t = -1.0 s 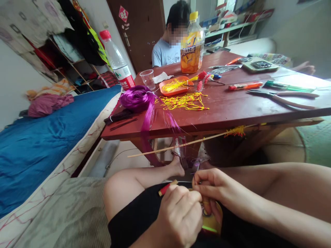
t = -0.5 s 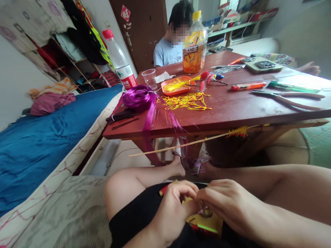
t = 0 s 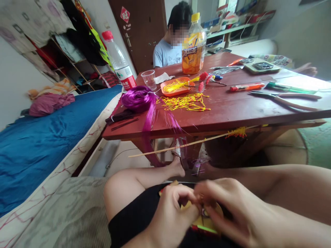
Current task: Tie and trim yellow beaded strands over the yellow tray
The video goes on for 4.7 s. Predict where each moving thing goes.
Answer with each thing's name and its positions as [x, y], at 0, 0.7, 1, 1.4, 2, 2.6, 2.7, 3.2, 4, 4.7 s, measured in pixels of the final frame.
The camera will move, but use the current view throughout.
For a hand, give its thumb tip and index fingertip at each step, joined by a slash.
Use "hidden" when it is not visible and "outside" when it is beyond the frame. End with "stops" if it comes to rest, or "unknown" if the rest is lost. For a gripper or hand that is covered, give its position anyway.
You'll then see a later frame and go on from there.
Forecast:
small yellow beaded strand with thin wire: [200, 200] [201, 209] [202, 213] [201, 209] [199, 204] [202, 214] [199, 213] [198, 212] [196, 210] [198, 214]
left hand: [199, 207]/[200, 214] [197, 208]/[204, 220] [202, 218]/[199, 214] [196, 213]/[206, 223] [201, 210]/[204, 221] [201, 219]/[201, 218] [203, 216]/[200, 219] [193, 211]/[199, 224] [188, 211]/[193, 204] [191, 212]/[197, 218]
right hand: [202, 206]/[194, 203] [193, 189]/[197, 198] [217, 231]/[207, 237] [189, 191]/[197, 201] [199, 198]/[207, 215] [216, 231]/[205, 241] [210, 221]/[209, 236] [194, 198]/[196, 201] [196, 209]/[203, 217] [199, 214]/[203, 220]

